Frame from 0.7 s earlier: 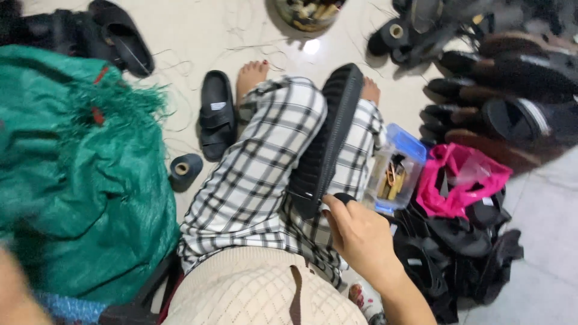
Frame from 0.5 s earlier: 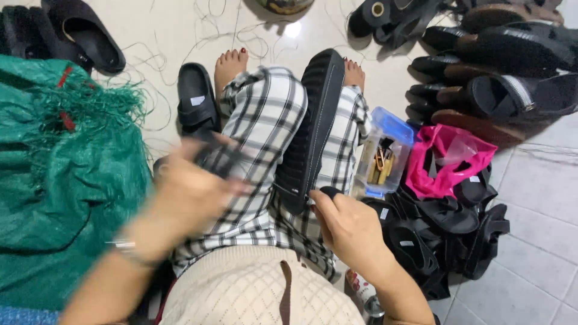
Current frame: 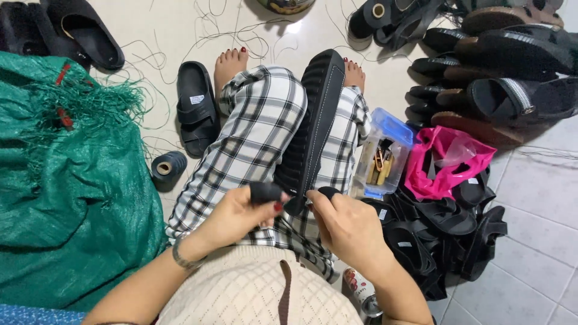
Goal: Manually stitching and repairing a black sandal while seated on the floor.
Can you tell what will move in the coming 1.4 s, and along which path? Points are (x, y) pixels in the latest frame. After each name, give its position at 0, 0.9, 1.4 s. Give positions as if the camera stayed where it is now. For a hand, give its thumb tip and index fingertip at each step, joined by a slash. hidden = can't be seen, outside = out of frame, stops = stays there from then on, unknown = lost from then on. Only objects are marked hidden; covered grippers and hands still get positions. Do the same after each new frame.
left hand: (277, 209)/(287, 199) (271, 201)/(282, 192) (291, 217)/(274, 218)
right hand: (319, 207)/(312, 191) (315, 207)/(307, 193) (326, 231)/(303, 193)

